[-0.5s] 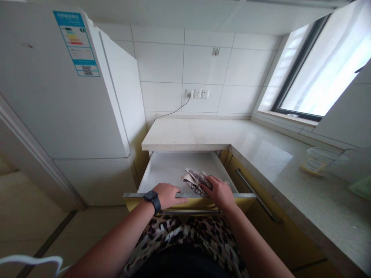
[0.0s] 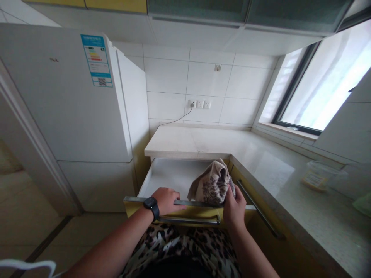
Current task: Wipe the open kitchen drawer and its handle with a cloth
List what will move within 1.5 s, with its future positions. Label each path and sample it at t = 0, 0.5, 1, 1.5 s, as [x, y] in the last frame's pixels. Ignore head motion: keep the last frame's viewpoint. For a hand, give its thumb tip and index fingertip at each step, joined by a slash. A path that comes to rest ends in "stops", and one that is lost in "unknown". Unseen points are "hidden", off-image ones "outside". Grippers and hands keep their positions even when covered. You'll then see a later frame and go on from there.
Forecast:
beige and brown patterned cloth: [213, 184] [219, 187] [221, 196] [305, 203]
left hand: [179, 205]/[176, 199] [180, 204]/[176, 198] [184, 210]/[182, 201] [199, 235]/[206, 223]
right hand: [225, 186]/[223, 184] [236, 191]/[229, 184] [237, 195]/[227, 185] [359, 210]/[331, 186]

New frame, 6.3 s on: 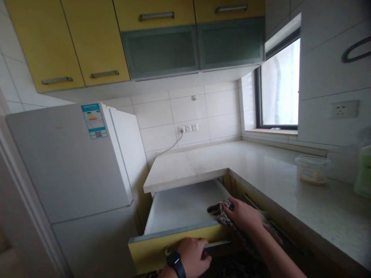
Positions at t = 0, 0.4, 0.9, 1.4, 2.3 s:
beige and brown patterned cloth: [235, 216] [237, 218] [238, 218] [227, 227] [225, 227]
right hand: [226, 207]/[231, 205] [227, 209]/[232, 204] [227, 209]/[232, 204] [205, 216]/[209, 210] [209, 219]/[212, 210]

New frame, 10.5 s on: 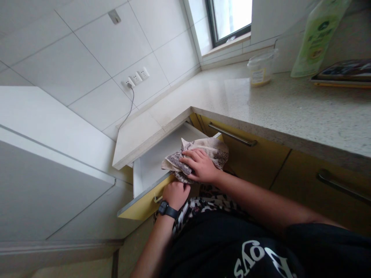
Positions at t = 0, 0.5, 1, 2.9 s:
beige and brown patterned cloth: [196, 159] [196, 159] [195, 159] [190, 164]

